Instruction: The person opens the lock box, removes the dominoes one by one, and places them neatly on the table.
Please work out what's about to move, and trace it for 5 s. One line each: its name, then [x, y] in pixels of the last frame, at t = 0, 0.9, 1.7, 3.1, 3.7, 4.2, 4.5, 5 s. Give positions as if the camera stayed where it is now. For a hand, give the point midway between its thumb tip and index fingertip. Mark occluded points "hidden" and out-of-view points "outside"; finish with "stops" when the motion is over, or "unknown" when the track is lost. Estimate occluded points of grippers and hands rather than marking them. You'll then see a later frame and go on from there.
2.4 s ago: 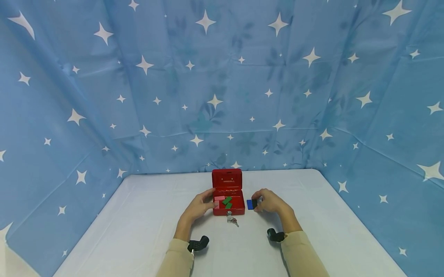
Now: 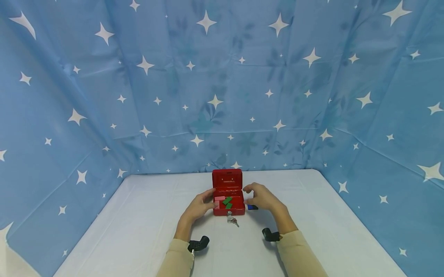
right hand: [247, 198] [242, 195] [238, 198] [234, 202] [232, 202] stops

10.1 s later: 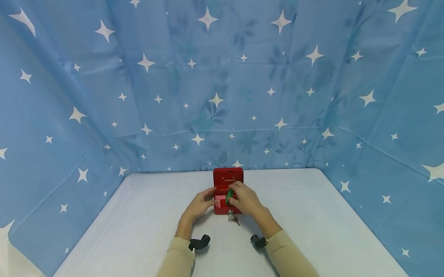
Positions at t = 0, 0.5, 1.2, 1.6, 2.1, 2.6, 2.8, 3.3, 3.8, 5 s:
green domino: [230, 194] [231, 194] [232, 195] [233, 195] [234, 194] [236, 194] [237, 193] [240, 193] [242, 192] [246, 194]
right hand: [232, 194] [232, 194] [234, 196] [235, 196] [236, 195] [239, 194] [240, 194] [242, 193] [244, 192] [248, 194]

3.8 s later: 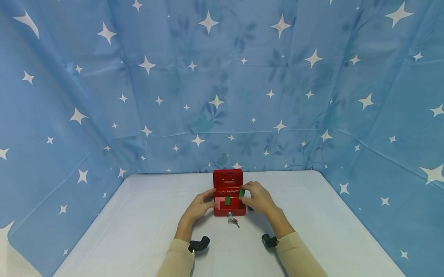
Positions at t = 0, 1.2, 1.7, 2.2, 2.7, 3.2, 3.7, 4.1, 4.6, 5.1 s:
green domino: [241, 193] [246, 195] [248, 196] [250, 196] [252, 196] [254, 197] [256, 198] [257, 199] stops
right hand: [244, 193] [247, 196] [250, 197] [253, 197] [255, 199] [256, 199] [258, 200] [260, 201] stops

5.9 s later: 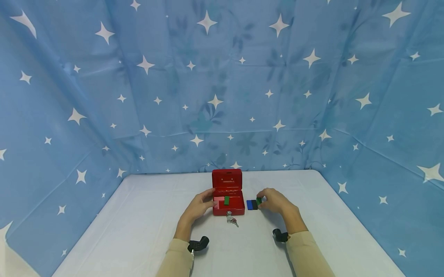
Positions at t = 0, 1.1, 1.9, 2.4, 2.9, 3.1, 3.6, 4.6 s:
right hand: [261, 204] [262, 206] [262, 205] [261, 206] [261, 205] [261, 205] [257, 201] [250, 198]

